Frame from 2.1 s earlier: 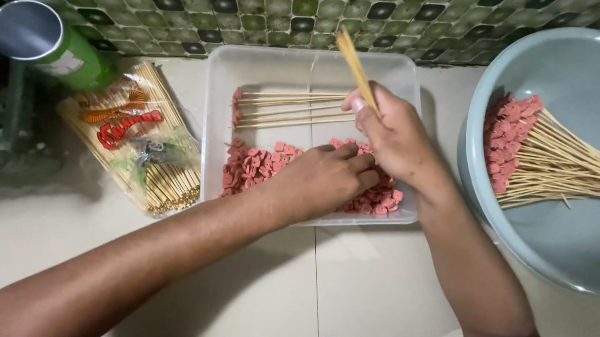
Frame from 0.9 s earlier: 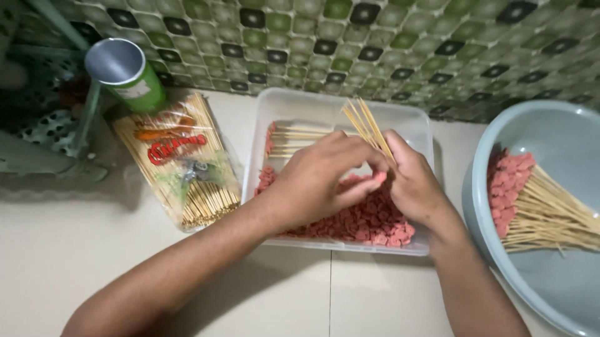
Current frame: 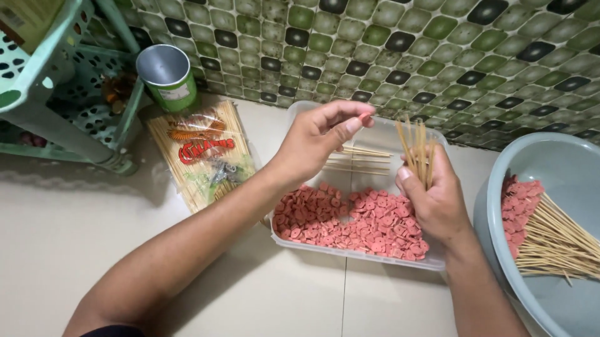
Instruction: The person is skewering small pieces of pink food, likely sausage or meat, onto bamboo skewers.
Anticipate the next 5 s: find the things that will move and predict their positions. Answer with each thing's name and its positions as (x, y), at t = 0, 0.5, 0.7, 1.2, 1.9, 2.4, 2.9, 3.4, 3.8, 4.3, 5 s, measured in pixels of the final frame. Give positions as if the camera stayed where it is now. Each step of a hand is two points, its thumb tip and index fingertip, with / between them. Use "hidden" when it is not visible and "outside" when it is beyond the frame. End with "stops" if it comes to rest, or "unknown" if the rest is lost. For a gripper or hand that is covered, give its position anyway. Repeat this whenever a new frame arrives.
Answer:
bunch of bamboo skewers: (420, 167) (414, 168) (415, 169) (420, 167) (419, 168) (419, 168) (445, 160) (468, 175) (418, 173) (410, 153) (364, 137)
pink sausage slice: (366, 117) (369, 124) (368, 124) (370, 127) (372, 134) (374, 138) (365, 132) (346, 103) (340, 107) (351, 130) hidden
single bamboo skewer: hidden (392, 154) (393, 155) (392, 159) (394, 165) (396, 167) (393, 166) (391, 137) (379, 138) hidden hidden
left hand: (360, 120)/(371, 106) (361, 124)/(374, 110) (361, 125)/(373, 112) (364, 130)/(376, 117) (368, 139)/(377, 125) (368, 133)/(374, 116) (358, 123)/(362, 124) (336, 97)/(343, 101) (332, 99)/(338, 103) (385, 201)/(391, 192) (368, 246)/(368, 241)
right hand: (403, 170)/(401, 157) (400, 171)/(400, 165) (401, 170)/(401, 164) (402, 167)/(399, 171) (402, 168)/(401, 174) (401, 168)/(401, 175) (435, 150)/(404, 173) (454, 162)/(444, 160) (401, 166)/(406, 156) (396, 175)/(391, 165) (356, 142)/(347, 143)

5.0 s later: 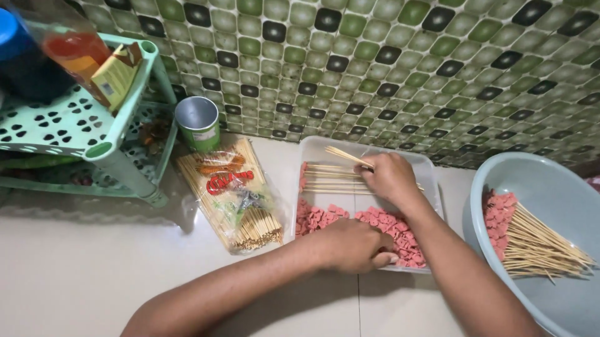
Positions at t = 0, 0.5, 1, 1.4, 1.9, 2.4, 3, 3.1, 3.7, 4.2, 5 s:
bunch of bamboo skewers: (370, 167) (366, 170) (367, 158) (411, 198) (387, 204) (403, 179) (403, 180) (403, 180) (400, 182) (411, 176) (414, 183)
left hand: (386, 259)/(384, 256) (388, 257)/(383, 255) (387, 251)/(379, 251) (374, 238)/(378, 230) (360, 243)/(364, 234) (378, 240)/(390, 236) (380, 238)/(390, 238) (380, 239)/(389, 238) (384, 242)/(392, 239) (398, 185)/(397, 174) (379, 158)/(377, 146)
right hand: (364, 171)/(356, 173) (363, 173)/(360, 177) (360, 168)/(357, 165) (396, 199)/(395, 206) (394, 215)/(385, 211) (402, 191)/(389, 188) (401, 193)/(389, 187) (402, 193)/(389, 187) (396, 195)/(388, 184) (411, 184)/(400, 183) (403, 190)/(402, 182)

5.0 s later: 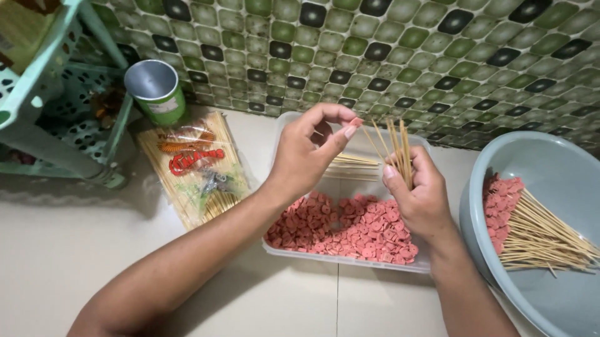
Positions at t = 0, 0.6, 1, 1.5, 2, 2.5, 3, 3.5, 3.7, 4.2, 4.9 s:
bunch of bamboo skewers: (402, 161) (399, 162) (399, 163) (398, 163) (397, 163) (398, 163) (397, 163) (396, 163) (395, 162) (396, 159) (354, 172)
pink sausage slice: (356, 122) (359, 125) (358, 126) (359, 126) (357, 128) (357, 130) (357, 133) (357, 134) (357, 134) (361, 133) (304, 162)
left hand: (357, 130)/(355, 116) (357, 132)/(355, 121) (355, 133)/(353, 123) (354, 133)/(354, 125) (354, 134)/(355, 123) (351, 134)/(355, 127) (351, 134)/(356, 127) (352, 136)/(359, 129) (352, 138)/(359, 130) (357, 143)/(355, 122) (358, 243)/(349, 234)
right hand: (389, 169)/(389, 159) (388, 171)/(387, 160) (388, 171)/(387, 160) (388, 172)/(388, 160) (388, 173)/(386, 163) (389, 174)/(387, 164) (389, 176)/(386, 164) (388, 176)/(385, 165) (387, 175)/(385, 164) (389, 178)/(390, 164) (346, 183)/(343, 182)

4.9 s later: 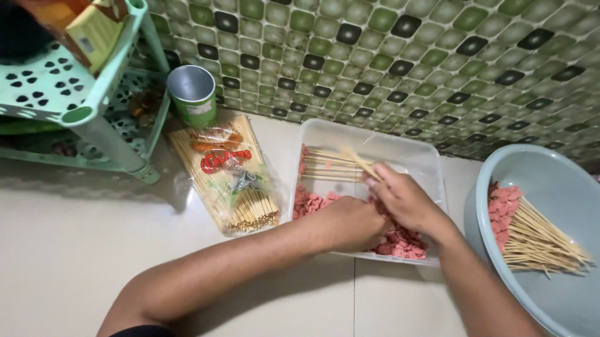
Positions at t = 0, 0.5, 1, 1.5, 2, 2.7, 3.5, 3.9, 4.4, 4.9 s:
bunch of bamboo skewers: (375, 174) (352, 152) (348, 154) (352, 148) (352, 156) (360, 149) (398, 190) (396, 187) (399, 173) (397, 175)
left hand: (375, 240)/(366, 231) (369, 239)/(363, 232) (368, 238)/(362, 232) (369, 239)/(362, 232) (369, 236)/(362, 231) (366, 236)/(359, 231) (361, 231)/(365, 225) (366, 227)/(370, 212) (361, 226)/(383, 227) (362, 228)/(382, 226)
right hand: (367, 183)/(363, 183) (344, 157)/(347, 161) (343, 160)/(341, 159) (349, 151)/(346, 146) (346, 167)/(347, 162) (356, 160)/(350, 143) (401, 200)/(388, 194) (396, 199)/(388, 192) (400, 188)/(390, 182) (397, 190)/(389, 185)

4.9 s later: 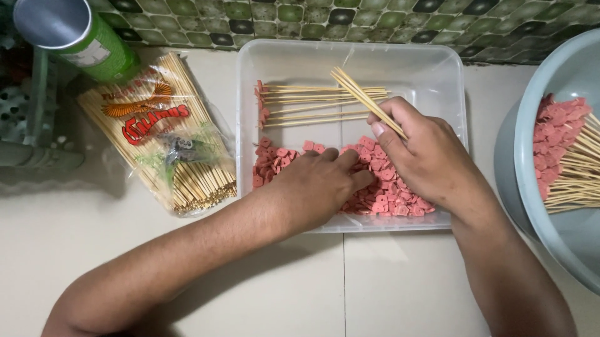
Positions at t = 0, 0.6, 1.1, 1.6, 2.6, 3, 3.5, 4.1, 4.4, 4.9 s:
bunch of bamboo skewers: (377, 110) (374, 115) (374, 114) (384, 97) (408, 109) (408, 109) (405, 111) (412, 108) (476, 108) (401, 117)
pink sausage slice: hidden hidden hidden (388, 130) (348, 61) (352, 67) (350, 75) (341, 76) (329, 68) (327, 70)
single bamboo skewer: hidden hidden hidden hidden (383, 103) (385, 105) (384, 109) (378, 116) (377, 114) (368, 113)
left hand: (337, 184)/(365, 177) (342, 193)/(365, 175) (345, 187)/(354, 177) (389, 136)/(386, 114) (347, 82)/(353, 44) (349, 90)/(358, 58) (337, 74)/(343, 62) (341, 76)/(343, 54) (325, 57)/(326, 42) (324, 55)/(335, 39)
right hand: (377, 132)/(368, 125) (376, 132)/(372, 129) (376, 137)/(375, 128) (380, 124)/(377, 127) (397, 128)/(399, 106) (396, 129)/(399, 107) (394, 130)/(396, 110) (398, 122)/(388, 117) (452, 103)/(427, 109) (373, 125)/(380, 115)

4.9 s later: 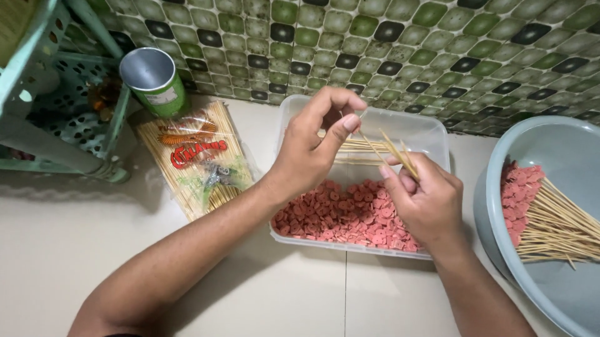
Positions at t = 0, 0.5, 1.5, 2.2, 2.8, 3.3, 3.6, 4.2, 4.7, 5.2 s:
bunch of bamboo skewers: (406, 164) (432, 146) (347, 138) (352, 145) (372, 113) (376, 178) (372, 177) (368, 177) (373, 172) (400, 153)
pink sausage slice: (356, 124) (384, 98) hidden hidden hidden hidden hidden hidden hidden hidden
single bamboo skewer: (382, 157) (398, 138) hidden hidden hidden hidden hidden hidden hidden hidden
left hand: (355, 115)/(363, 105) (384, 206)/(402, 193) (363, 232)/(357, 226) (362, 230)/(356, 226) (359, 222)/(351, 219) (350, 211)/(352, 205) (342, 208)/(354, 206) (340, 213)/(350, 206) (355, 223)/(356, 211) (377, 164)/(383, 150)
right hand: (384, 168)/(389, 160) (399, 151)/(403, 146) (336, 152)/(332, 146) (334, 155)/(329, 149) (369, 130)/(355, 116) (382, 190)/(362, 175) (379, 192)/(364, 179) (379, 195)/(366, 187) (381, 190)/(364, 175) (390, 171)/(382, 156)

